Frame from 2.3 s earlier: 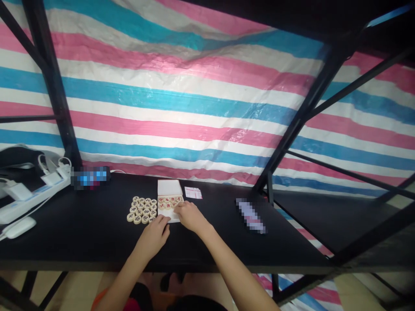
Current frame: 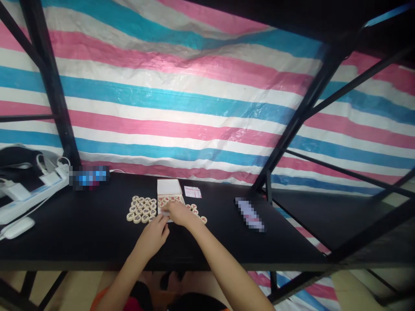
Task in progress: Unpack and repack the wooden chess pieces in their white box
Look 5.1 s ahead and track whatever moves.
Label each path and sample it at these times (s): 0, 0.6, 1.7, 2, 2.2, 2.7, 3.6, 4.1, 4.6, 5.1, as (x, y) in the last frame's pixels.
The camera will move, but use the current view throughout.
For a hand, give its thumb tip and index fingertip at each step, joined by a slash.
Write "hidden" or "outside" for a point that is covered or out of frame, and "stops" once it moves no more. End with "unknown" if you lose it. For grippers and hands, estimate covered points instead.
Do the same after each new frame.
round wooden chess piece with red character: (204, 219) (204, 219) (183, 211) (182, 212) stops
round wooden chess piece with red character: hidden hidden hidden hidden hidden hidden (203, 205) (199, 206) (204, 206) (176, 208)
right hand: (169, 215)/(160, 215) (209, 217)/(199, 214) (184, 217)/(181, 216) (182, 220)/(182, 215) (181, 220)/(184, 216) (178, 222)/(179, 219) (205, 209)/(201, 207) (199, 209)/(193, 203) (208, 211)/(200, 206) (177, 211)/(176, 209)

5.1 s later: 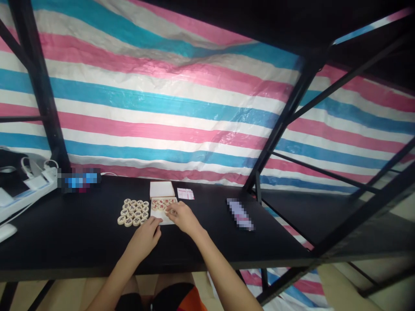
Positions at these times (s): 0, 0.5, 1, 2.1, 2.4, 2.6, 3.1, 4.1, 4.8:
round wooden chess piece with red character: (190, 220) (190, 220) (191, 221) (170, 217) stops
round wooden chess piece with red character: (184, 222) (184, 222) (184, 222) (184, 222) (185, 221) (187, 221) (162, 213) stops
round wooden chess piece with red character: (188, 213) (188, 213) (188, 213) (188, 213) (188, 213) (188, 213) (188, 213) (190, 208) (165, 217)
right hand: (171, 213)/(169, 211) (190, 203)/(183, 202) (194, 224)/(190, 223) (191, 221)/(186, 215) (187, 226)/(185, 225) (188, 223)/(186, 225) (162, 214)/(161, 215) (189, 211)/(187, 211) (172, 220)/(169, 216)

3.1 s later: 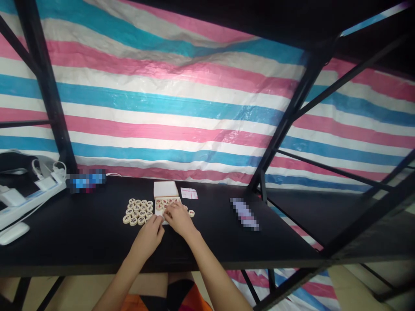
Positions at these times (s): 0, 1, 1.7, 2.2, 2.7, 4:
round wooden chess piece with red character: (191, 213) (194, 208) (169, 216) stops
right hand: (165, 213)/(165, 214) (192, 211)/(190, 210) (175, 219)/(173, 216) (189, 218)/(185, 214) (188, 214)/(186, 213) (190, 209)/(188, 209)

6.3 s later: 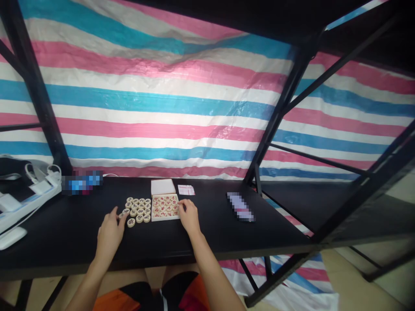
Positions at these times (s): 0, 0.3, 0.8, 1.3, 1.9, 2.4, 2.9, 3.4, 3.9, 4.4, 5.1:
round wooden chess piece with black character: (125, 213) (131, 212) (168, 205) (175, 205) (175, 210) stops
round wooden chess piece with black character: (131, 222) (131, 222) (131, 222) (131, 222) (130, 223) (131, 223) (129, 220) (168, 210) (170, 210) stops
left hand: (125, 212)/(118, 208) (133, 212)/(129, 209) (169, 206)/(168, 207) (166, 206)/(168, 204) (134, 224)/(138, 225) (135, 223)/(138, 223) (129, 223)/(127, 222) (168, 215)/(170, 215) (169, 213)/(172, 210) (171, 213)/(172, 217) (136, 224)/(138, 218)
right hand: (182, 204)/(177, 206) (181, 205)/(176, 204) (169, 211)/(168, 203) (177, 209)/(176, 203) (178, 213)/(175, 213) (178, 213)/(176, 208) (179, 213)/(176, 210) (180, 216)/(177, 213) (182, 216)/(177, 212) (181, 216)/(176, 208) (181, 218)/(175, 209)

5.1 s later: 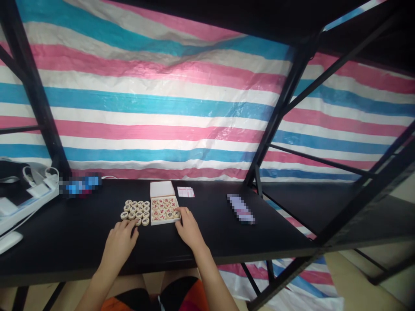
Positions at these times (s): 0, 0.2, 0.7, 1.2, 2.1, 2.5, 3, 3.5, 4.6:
round wooden chess piece with black character: (137, 222) (132, 226) (162, 213) stops
round wooden chess piece with black character: (145, 222) (145, 222) hidden hidden hidden (145, 221) (142, 226) (155, 215) (156, 216)
left hand: (134, 228)/(136, 222) (131, 230)/(131, 228) (164, 215)/(165, 216) (162, 214)/(165, 215) (161, 215)/(165, 218) (142, 221)/(146, 218) (141, 229)/(143, 227) (155, 219)/(156, 220) (141, 209)/(142, 210)

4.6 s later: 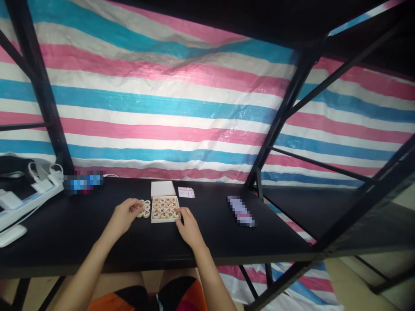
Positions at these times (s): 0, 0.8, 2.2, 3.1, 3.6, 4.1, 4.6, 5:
round wooden chess piece with black character: hidden (127, 211) (160, 207) (157, 209) stops
left hand: (142, 208)/(143, 209) (128, 211)/(132, 209) (167, 208)/(166, 210) (132, 212)/(134, 212) (136, 211)/(137, 208) (145, 215)/(147, 212) (143, 213)/(145, 211) (138, 215)/(139, 216)
right hand: (181, 220)/(175, 213) (181, 221)/(175, 213) (181, 221)/(175, 213) (181, 221)/(175, 213) (184, 218)/(174, 210) (164, 212)/(157, 210) (173, 201)/(172, 198) (174, 205)/(172, 209)

